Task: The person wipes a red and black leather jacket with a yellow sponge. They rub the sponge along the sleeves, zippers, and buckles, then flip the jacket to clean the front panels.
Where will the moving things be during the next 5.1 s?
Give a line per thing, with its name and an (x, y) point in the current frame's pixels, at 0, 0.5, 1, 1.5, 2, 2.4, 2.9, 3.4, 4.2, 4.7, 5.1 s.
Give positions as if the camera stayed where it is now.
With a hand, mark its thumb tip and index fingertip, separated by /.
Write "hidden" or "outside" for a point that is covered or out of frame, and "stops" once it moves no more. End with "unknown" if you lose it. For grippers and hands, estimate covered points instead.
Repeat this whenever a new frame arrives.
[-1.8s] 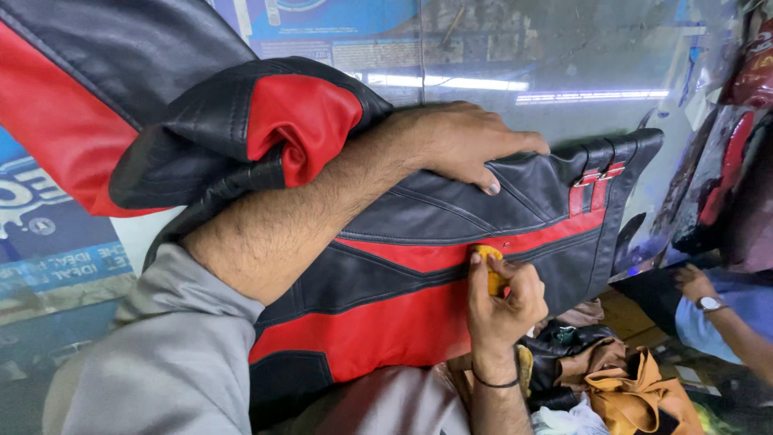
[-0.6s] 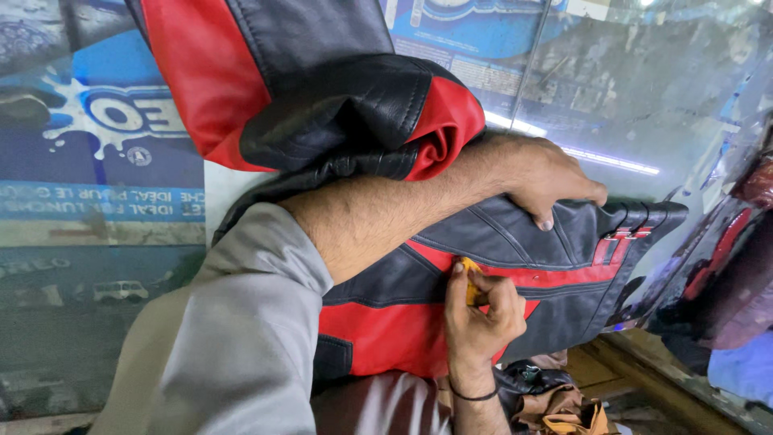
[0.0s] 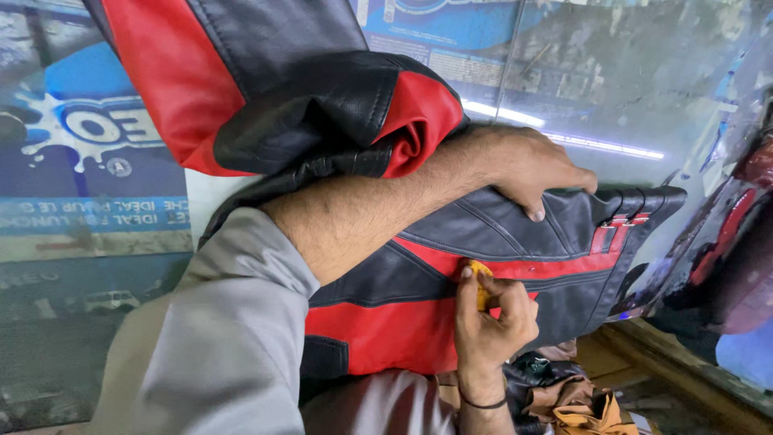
red and black leather jacket: (405, 282) (410, 276) (410, 276) (423, 262) (406, 261) (393, 280) (404, 285) (413, 281) (414, 286) stops
yellow sponge with red stain: (481, 282) (497, 336) (513, 331) (518, 326) (512, 331) (469, 321) (471, 304) (488, 297) (467, 310) (473, 307) (457, 290)
left hand: (530, 223)/(589, 189) (571, 250)/(630, 212) (477, 299)/(494, 266) (446, 295)/(456, 259) (436, 285)/(431, 248) (418, 285)/(426, 256) (429, 278)/(432, 259) (434, 273)/(436, 252) (405, 270)/(459, 246) (406, 271)/(466, 242) (403, 275)/(470, 235)
right hand: (466, 268)/(478, 280) (507, 336)/(511, 328) (528, 338)/(528, 317) (533, 328)/(532, 308) (531, 337)/(528, 312) (456, 317)/(483, 319) (460, 290)/(477, 309) (482, 279)/(495, 298) (458, 296)/(478, 314) (469, 308)/(506, 294) (468, 291)/(457, 281)

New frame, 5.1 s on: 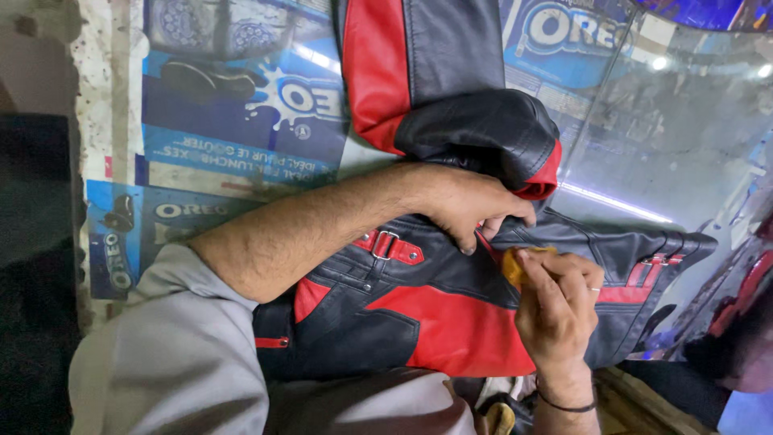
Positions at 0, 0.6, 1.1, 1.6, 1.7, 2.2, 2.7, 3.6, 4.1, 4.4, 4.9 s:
yellow sponge with red stain: (518, 265) (523, 258) (521, 252) (521, 254) (519, 250) (521, 255) (514, 253) (512, 242) (568, 317) (537, 334) (527, 332)
left hand: (464, 254)/(528, 225) (463, 252)/(532, 224) (466, 252)/(534, 222) (467, 250)/(536, 221) (467, 250)/(537, 220) (463, 235)/(532, 224) (469, 237)/(529, 223) (477, 240)/(535, 221) (452, 241)/(533, 223) (446, 255)/(534, 209) (469, 236)/(536, 196)
right hand: (525, 269)/(523, 254) (508, 266)/(498, 257) (511, 275)/(493, 252) (511, 272)/(492, 250) (514, 271)/(496, 247) (518, 268)/(502, 251) (509, 266)/(494, 251) (506, 268)/(487, 244) (553, 324)/(578, 305) (553, 345)/(550, 314) (540, 346)/(539, 314)

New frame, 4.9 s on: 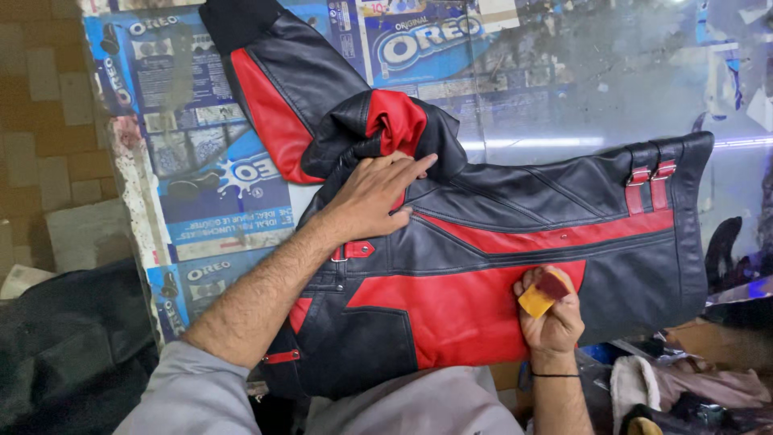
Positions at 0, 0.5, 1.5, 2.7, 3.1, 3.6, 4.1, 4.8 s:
red and black leather jacket: (447, 256) (447, 256) (433, 260) (430, 265) (432, 265) (430, 260) stops
yellow sponge with red stain: (542, 292) (537, 295) (531, 296) (487, 285) (468, 254) (432, 228) (412, 224) (425, 230)
left hand: (407, 212)/(433, 155) (421, 225)/(434, 157) (409, 212)/(412, 209) (414, 247)/(430, 196) (403, 244)/(428, 193) (406, 233)/(414, 191) (398, 216)/(410, 184) (403, 232)/(409, 186)
right hand: (561, 302)/(549, 270) (553, 301)/(543, 268) (550, 302)/(535, 272) (496, 288)/(498, 257) (460, 267)/(477, 230) (449, 239)/(428, 218) (425, 240)/(402, 220) (439, 252)/(413, 230)

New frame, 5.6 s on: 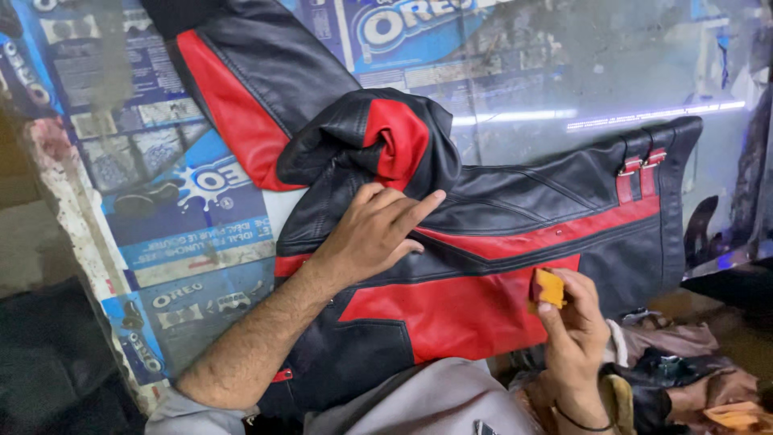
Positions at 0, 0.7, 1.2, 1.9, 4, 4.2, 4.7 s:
yellow sponge with red stain: (547, 290) (535, 261) (559, 257) (636, 293) outside outside outside
left hand: (419, 256)/(443, 194) (426, 264)/(452, 199) (430, 266)/(449, 197) (438, 245)/(455, 198) (440, 217)/(435, 185) (474, 219)/(453, 183) (470, 224)/(454, 191)
right hand: (540, 300)/(555, 271) (524, 255)/(545, 240) (544, 251)/(566, 239) (650, 293)/(656, 275) outside outside outside

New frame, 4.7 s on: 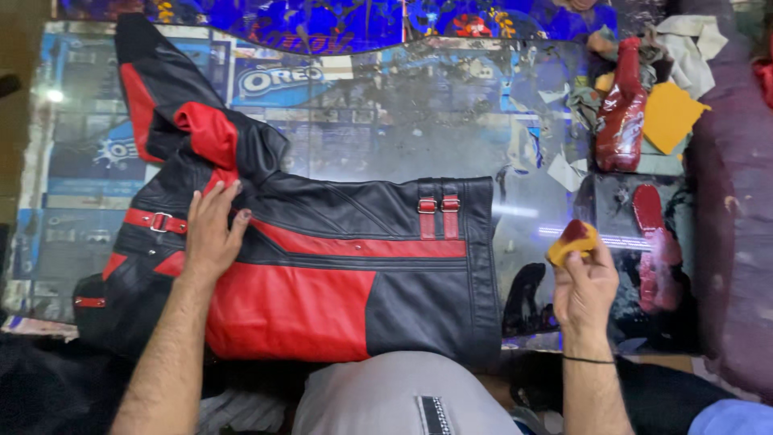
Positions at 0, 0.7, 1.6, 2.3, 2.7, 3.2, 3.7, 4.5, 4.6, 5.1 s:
red and black leather jacket: (266, 251) (283, 245) (241, 188) (252, 124) (252, 143) (252, 143) (252, 143) (277, 150) (279, 150) (289, 155)
yellow sponge with red stain: (571, 243) (478, 139) (524, 200) (464, 272) (405, 199) (414, 258) (405, 114) (417, 146) (416, 148) (415, 153)
left hand: (246, 210)/(235, 180) (159, 338)/(140, 337) (105, 50)/(73, 5) (227, 99)/(218, 57) (291, 236)/(278, 195) (289, 266)/(279, 241) (354, 160)/(329, 143) (352, 163)/(347, 157) (354, 164)/(350, 158) (358, 163)/(361, 159)
right hand: (571, 253)/(586, 228) (468, 147)/(483, 135) (509, 204)/(536, 207) (460, 269)/(478, 268) (405, 204)/(408, 190) (414, 265)/(418, 245) (412, 111)/(407, 97) (421, 144)/(420, 130) (422, 146)/(421, 132) (421, 155)/(420, 138)

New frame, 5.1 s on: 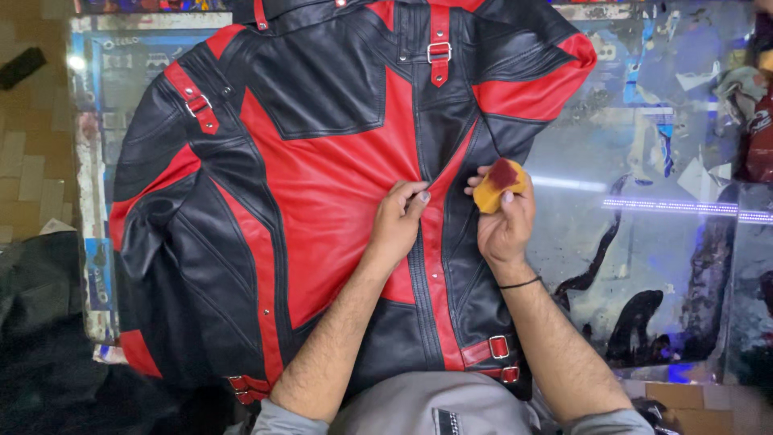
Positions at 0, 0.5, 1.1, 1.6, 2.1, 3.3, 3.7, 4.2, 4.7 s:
red and black leather jacket: (348, 199) (346, 199) (337, 198) (340, 197) (340, 195) (335, 197) (330, 198) (324, 208) (325, 204)
yellow sponge with red stain: (499, 185) (489, 193) (466, 188) (449, 183) (429, 203) (443, 193) (498, 207) (460, 212) (433, 215)
left hand: (426, 194)/(428, 184) (426, 205)/(431, 186) (421, 208)/(433, 191) (421, 214)/(435, 190) (420, 217)/(434, 191) (416, 216)/(430, 190) (425, 221)/(411, 188) (429, 225)/(396, 184) (426, 224)/(390, 178)
right hand: (508, 190)/(506, 162) (497, 196)/(502, 175) (469, 192)/(468, 175) (450, 186)/(447, 180) (441, 205)/(434, 189) (438, 199)/(436, 182) (490, 212)/(499, 188) (453, 218)/(461, 193) (434, 212)/(433, 202)

